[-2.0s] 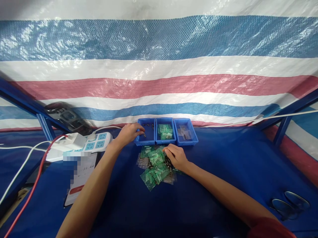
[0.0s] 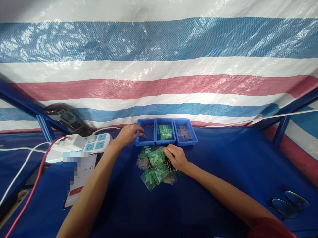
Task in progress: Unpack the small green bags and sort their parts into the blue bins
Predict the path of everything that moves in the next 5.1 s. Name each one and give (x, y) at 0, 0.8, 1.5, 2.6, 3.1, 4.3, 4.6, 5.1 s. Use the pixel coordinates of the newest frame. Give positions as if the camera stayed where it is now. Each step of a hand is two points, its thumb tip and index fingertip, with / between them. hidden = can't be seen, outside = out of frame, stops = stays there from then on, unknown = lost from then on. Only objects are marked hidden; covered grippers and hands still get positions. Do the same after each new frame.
left hand: (143, 134)/(144, 133) (144, 132)/(145, 133) (144, 133)/(145, 133) (144, 133)/(145, 133) (144, 133)/(145, 133) (162, 150)/(161, 146) (162, 151)/(162, 149) (160, 153)/(157, 159)
right hand: (167, 151)/(162, 153) (167, 151)/(162, 153) (166, 151)/(162, 153) (167, 151)/(162, 153) (166, 151)/(162, 153) (169, 149)/(172, 154) (170, 148)/(173, 154) (166, 153)/(169, 158)

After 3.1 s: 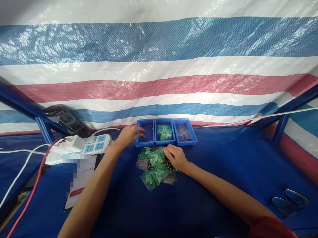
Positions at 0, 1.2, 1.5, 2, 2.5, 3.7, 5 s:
small green bag: hidden (165, 148) (165, 147) (162, 151) (164, 150) (160, 152) (163, 150)
left hand: (143, 133)/(145, 134) (162, 151)/(161, 146) (162, 151)/(162, 149) (160, 153)/(157, 159) (160, 153)/(162, 150) stops
right hand: (166, 151)/(162, 153) (169, 149)/(172, 154) (169, 148)/(172, 154) (166, 153)/(169, 159) (166, 151)/(165, 149) (165, 156)/(163, 151) (166, 153)/(166, 154)

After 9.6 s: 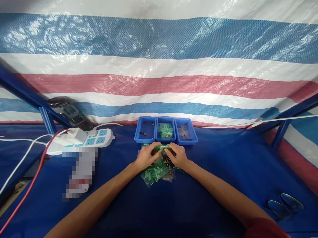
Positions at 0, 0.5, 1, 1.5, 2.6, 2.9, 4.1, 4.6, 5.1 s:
small green bag: (163, 147) (162, 148) (161, 148) (160, 149) (162, 148) (163, 148) (163, 145) (159, 155) (162, 163)
left hand: (162, 151)/(162, 147) (162, 150)/(161, 148) (161, 151)/(160, 150) (158, 148)/(157, 151) (158, 150)/(162, 146) (160, 151)/(162, 147) (160, 150)/(158, 140) (155, 149)/(160, 147) (154, 146)/(156, 144)
right hand: (166, 150)/(164, 151) (167, 150)/(166, 150) (165, 152)/(166, 154) (165, 152)/(165, 153) (165, 151)/(163, 147) (168, 149)/(166, 144) (165, 150)/(167, 153) (167, 151)/(163, 143) (164, 154)/(161, 151)

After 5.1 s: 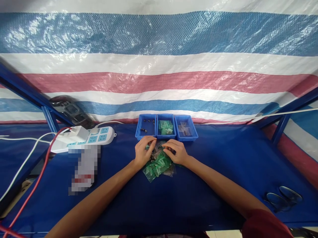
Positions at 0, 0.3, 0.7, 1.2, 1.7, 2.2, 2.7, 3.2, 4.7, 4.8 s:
small green bag: (162, 159) (162, 159) (158, 160) (166, 128) stops
small green bag: hidden hidden hidden (181, 159) (181, 159) (176, 164) hidden hidden hidden hidden
small green bag: hidden hidden hidden hidden hidden hidden (162, 161) (163, 159) (163, 138) (163, 138)
pile of green and clear parts bags: (159, 165) (159, 165) (159, 165) (159, 165) (159, 165) (160, 162) (162, 163) (163, 160) stops
left hand: (155, 142)/(156, 140) (155, 142)/(157, 140) (154, 141)/(156, 140) (154, 141)/(156, 140) (154, 143)/(156, 142) (155, 179)/(156, 148) (162, 172)/(164, 149) (159, 159)/(165, 147) (159, 141)/(158, 146) (159, 140)/(158, 146)
right hand: (164, 150)/(161, 147) (166, 152)/(160, 149) (166, 162)/(162, 161) (166, 126)/(163, 125) (167, 129)/(163, 126) (171, 181)/(168, 148) (164, 173)/(163, 147) (167, 161)/(164, 148) (167, 140)/(173, 146) (168, 139)/(173, 146)

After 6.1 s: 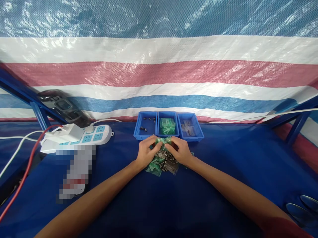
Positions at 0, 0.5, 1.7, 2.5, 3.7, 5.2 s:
left hand: (162, 142)/(160, 149) (162, 142)/(163, 141) (160, 142)/(160, 143) (162, 142)/(160, 144) (161, 141)/(164, 135) (162, 143)/(162, 141)
right hand: (166, 144)/(172, 150) (166, 144)/(173, 150) (173, 142)/(174, 128) (170, 143)/(171, 147) (171, 143)/(168, 140) (169, 143)/(170, 141)

